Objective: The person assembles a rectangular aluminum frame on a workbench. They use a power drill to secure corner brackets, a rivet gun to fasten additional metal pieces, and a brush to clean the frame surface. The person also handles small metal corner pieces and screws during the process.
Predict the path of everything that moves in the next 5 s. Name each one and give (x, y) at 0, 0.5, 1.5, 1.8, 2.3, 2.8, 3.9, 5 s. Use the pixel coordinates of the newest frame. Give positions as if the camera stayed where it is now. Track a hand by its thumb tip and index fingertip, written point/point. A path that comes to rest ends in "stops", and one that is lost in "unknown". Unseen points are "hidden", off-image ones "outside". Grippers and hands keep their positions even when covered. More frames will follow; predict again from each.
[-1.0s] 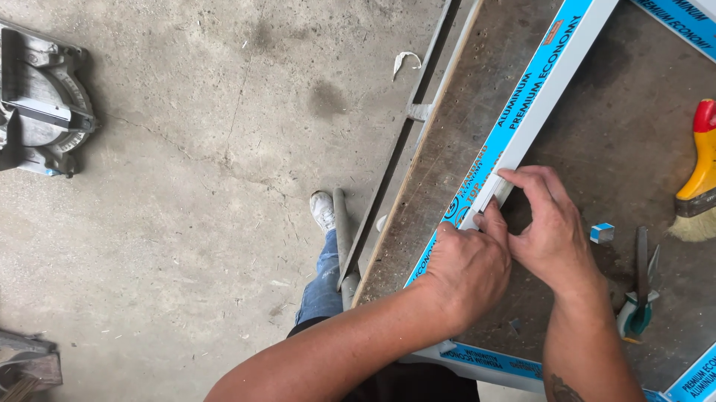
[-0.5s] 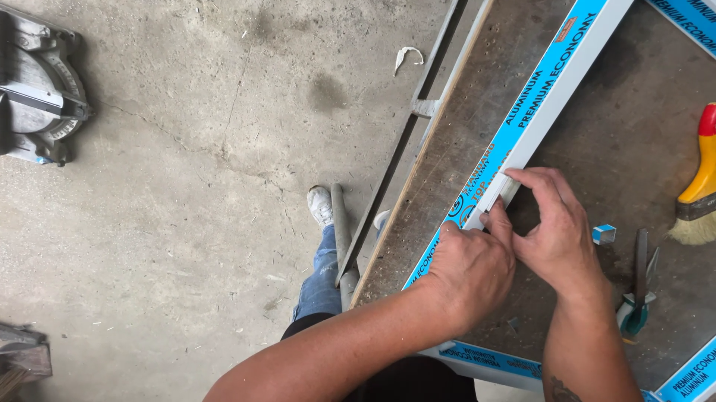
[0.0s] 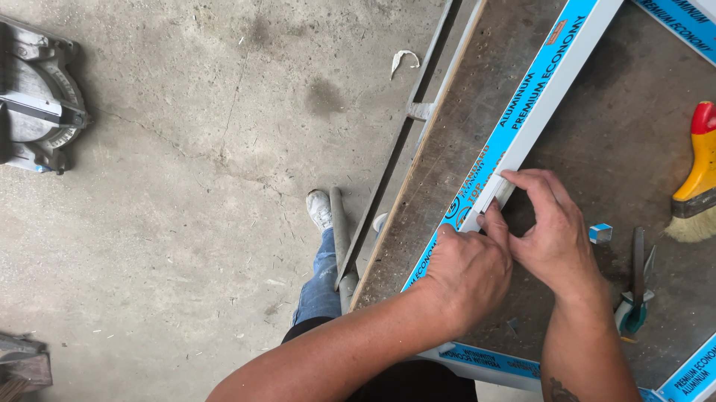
left hand: (494, 257)/(490, 203) (493, 258)/(487, 205) (491, 259)/(486, 203) (494, 260)/(486, 203) (495, 258)/(488, 201) (498, 259)/(486, 204) (504, 260)/(493, 219) (502, 261)/(491, 214)

